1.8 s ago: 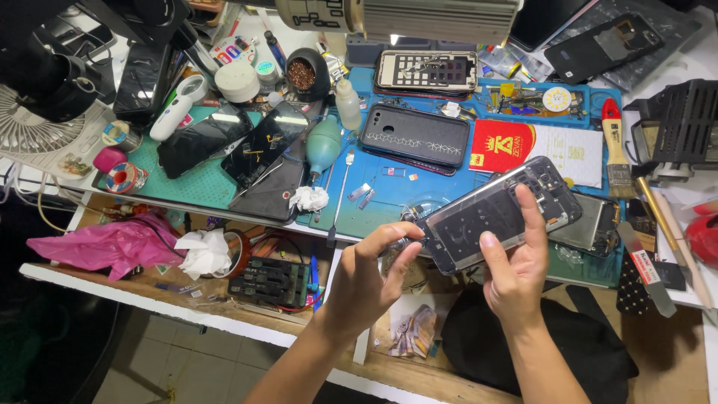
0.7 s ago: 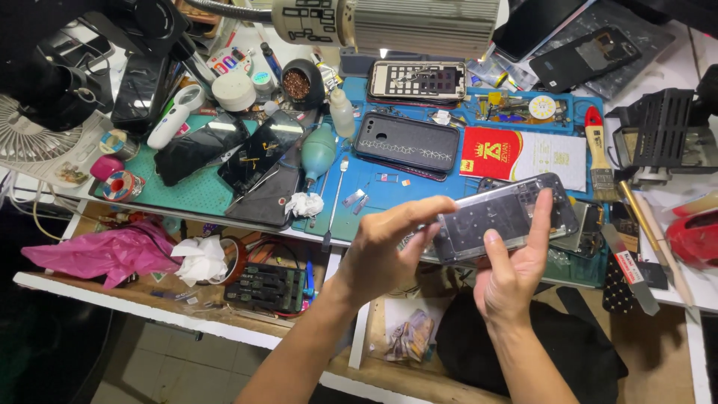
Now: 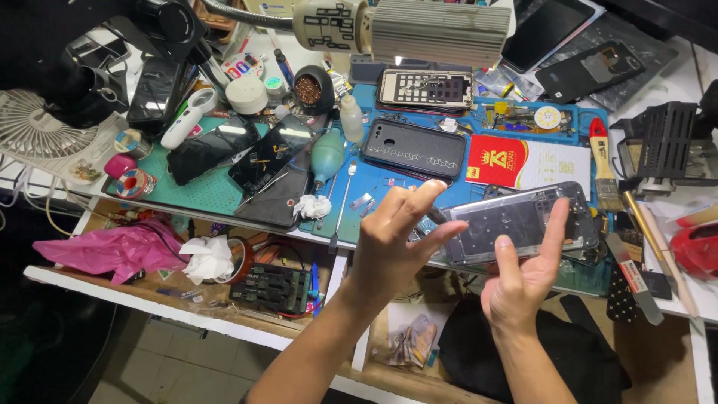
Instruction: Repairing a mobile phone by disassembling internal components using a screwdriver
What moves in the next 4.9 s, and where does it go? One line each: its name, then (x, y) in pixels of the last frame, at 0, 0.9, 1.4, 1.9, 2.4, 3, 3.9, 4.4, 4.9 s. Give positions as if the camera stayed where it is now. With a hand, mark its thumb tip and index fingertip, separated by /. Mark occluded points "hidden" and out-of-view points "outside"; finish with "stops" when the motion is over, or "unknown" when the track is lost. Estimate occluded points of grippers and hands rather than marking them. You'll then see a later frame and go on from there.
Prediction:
black smartphone with back cover removed: (517, 223) (517, 225) (517, 222) (518, 224) (510, 225) (449, 248) (462, 245) stops
precision screwdriver: (435, 214) (434, 218) (388, 215) (335, 229) (329, 227) (411, 254) (431, 271) (426, 277) (427, 271)
left hand: (460, 226)/(446, 183) (449, 223)/(442, 194) (395, 224)/(366, 193) (337, 234)/(329, 216) (331, 234)/(318, 214) (401, 263)/(393, 244) (425, 287)/(426, 293) (428, 284)/(422, 294) (428, 281)/(415, 284)
right hand: (503, 241)/(565, 207) (500, 239)/(566, 202) (506, 237)/(536, 204) (514, 242)/(522, 219) (504, 244)/(511, 222) (465, 254)/(444, 258) (477, 246)/(463, 260) stops

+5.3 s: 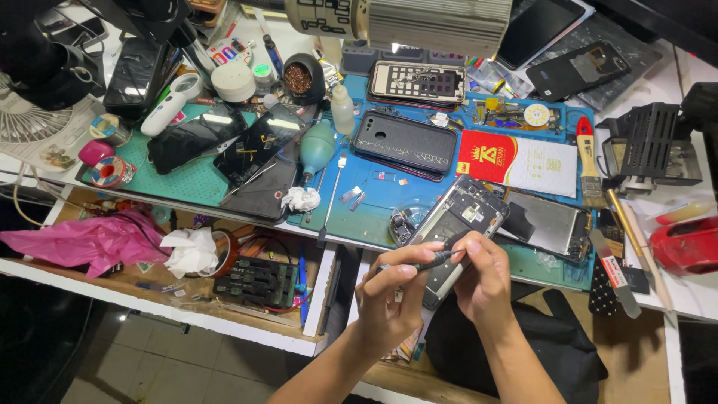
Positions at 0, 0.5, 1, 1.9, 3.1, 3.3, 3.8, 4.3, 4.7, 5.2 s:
black smartphone with back cover removed: (454, 238) (453, 239) (473, 221) (486, 215) (513, 218) (510, 216) (512, 217) (504, 216) (512, 216) (517, 219)
precision screwdriver: (424, 261) (429, 264) (399, 252) (402, 260) hidden hidden hidden hidden hidden hidden
left hand: (423, 274)/(409, 273) (428, 274)/(417, 271) (397, 268)/(390, 255) (415, 268)/(423, 253) (460, 254)/(473, 227) (456, 238)/(459, 217) (456, 239)/(468, 226) (454, 248)/(458, 238) (457, 251)/(445, 219) (459, 255)/(456, 225)
right hand: (470, 242)/(456, 262) (475, 243)/(456, 260) (464, 240)/(470, 213) (468, 237)/(490, 198) (493, 229)/(530, 195) (489, 229)/(527, 193) (492, 229)/(530, 194) (486, 231)/(524, 193) (492, 229)/(530, 193) (494, 230)/(537, 194)

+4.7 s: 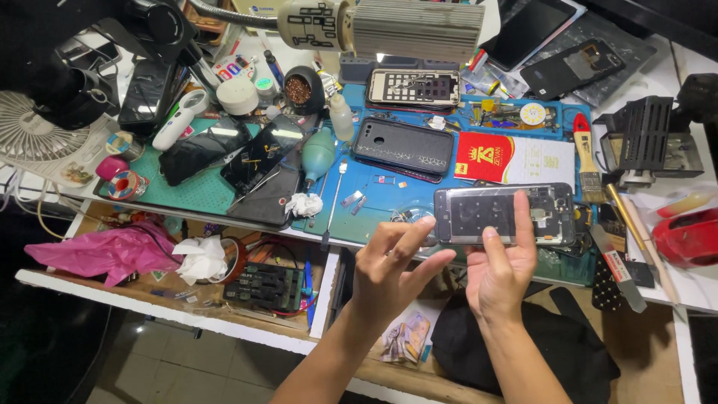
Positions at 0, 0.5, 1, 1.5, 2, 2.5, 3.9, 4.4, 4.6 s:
precision screwdriver: hidden hidden hidden hidden (358, 220) (404, 237) (402, 244) stops
left hand: (449, 251)/(434, 220) (450, 255)/(445, 225) (441, 253)/(455, 243) (435, 249)/(437, 233) (378, 234)/(354, 188) (428, 239)/(428, 210) (432, 252)/(425, 219) (431, 252)/(426, 219) (424, 250)/(419, 222)

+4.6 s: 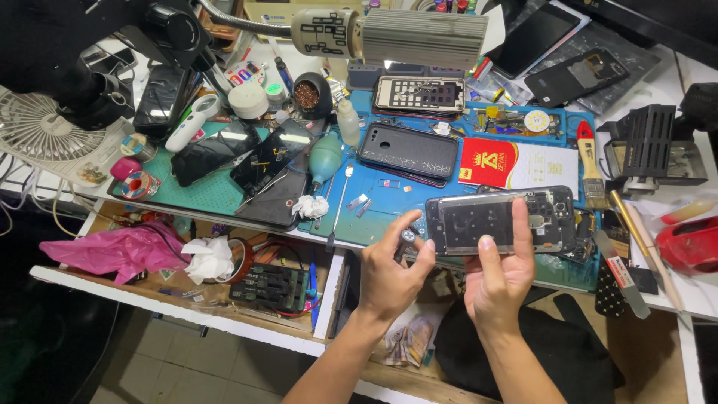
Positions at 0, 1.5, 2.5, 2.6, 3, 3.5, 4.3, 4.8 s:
black smartphone with back cover removed: (500, 222) (462, 231) (424, 263) (442, 251) (494, 225) (485, 231) (461, 238) (463, 234)
precision screwdriver: (405, 244) (332, 290) (370, 256) (366, 247) (314, 215) (336, 212) (297, 210) (291, 225)
left hand: (427, 248)/(423, 221) (354, 291)/(358, 285) (409, 256)/(409, 237) (400, 238)/(402, 224) (318, 212)/(314, 178) (340, 223)/(339, 191) (291, 200)/(269, 188) (295, 224)/(267, 221)
right hand: (487, 239)/(524, 201) (468, 249)/(509, 189) (429, 261)/(427, 235) (446, 243)/(447, 223) (501, 220)/(551, 191) (489, 235)/(481, 231) (462, 242)/(448, 246) (463, 250)/(453, 257)

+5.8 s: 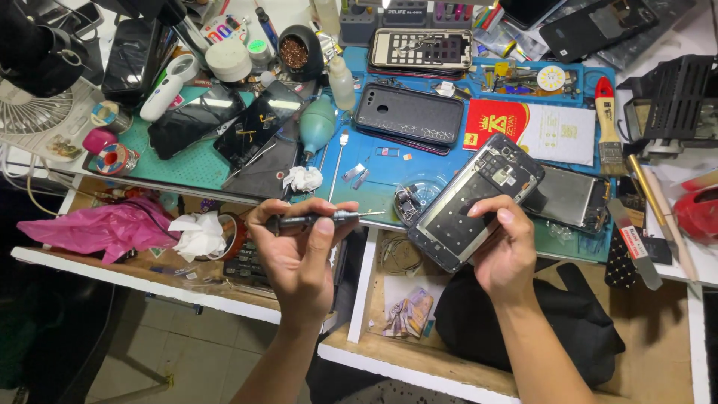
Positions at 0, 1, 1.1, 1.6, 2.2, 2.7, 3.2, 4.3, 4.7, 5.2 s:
black smartphone with back cover removed: (476, 203) (456, 214) (454, 215) (453, 216) (457, 218) (455, 219) (442, 224) (435, 222) (431, 224) (432, 211)
precision screwdriver: (320, 219) (378, 231) (378, 230) (374, 225) (390, 250) (389, 253) (401, 253) (371, 215) (371, 214) (387, 180)
left hand: (322, 219)/(286, 208) (379, 234)/(351, 216) (381, 232)/(354, 214) (378, 231)/(350, 209) (408, 254)/(385, 242) (407, 258)/(383, 249) (417, 260)/(390, 256) (393, 210)/(376, 200) (394, 209)/(380, 199) unknown
right hand: (504, 213)/(476, 215) (455, 230)/(446, 219) (452, 234)/(443, 222) (452, 224)/(450, 227) (460, 224)/(450, 238) (457, 227)/(449, 240) (450, 228)/(446, 247) (432, 241)/(417, 243) (430, 243)/(415, 246) (442, 250)/(448, 175)

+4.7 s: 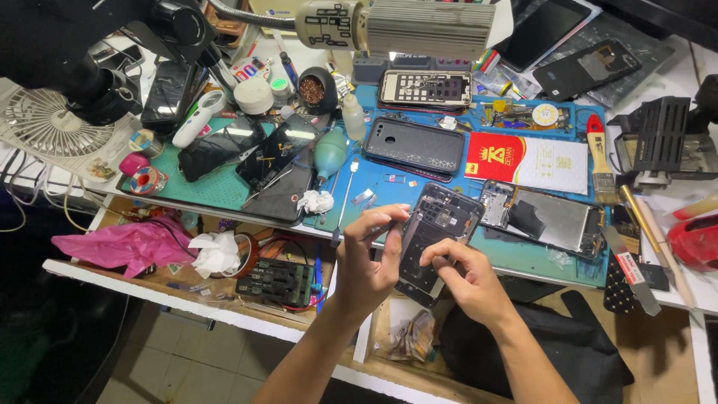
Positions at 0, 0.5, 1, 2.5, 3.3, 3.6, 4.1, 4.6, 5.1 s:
black smartphone with back cover removed: (435, 244) (435, 230) (468, 225) (439, 237) (443, 237) (448, 235) (446, 236) (449, 236) (454, 237)
precision screwdriver: (379, 229) (394, 201) (405, 182) (432, 171) (433, 172) (443, 180) (444, 178) (437, 177) (418, 167)
right hand: (434, 261)/(420, 263) (444, 265)/(450, 198) (476, 253)/(493, 191) (453, 243)/(501, 191) (453, 242)/(504, 190) (459, 240)/(509, 189) (457, 242)/(509, 190) (457, 243)/(513, 187) (464, 239)/(513, 183)

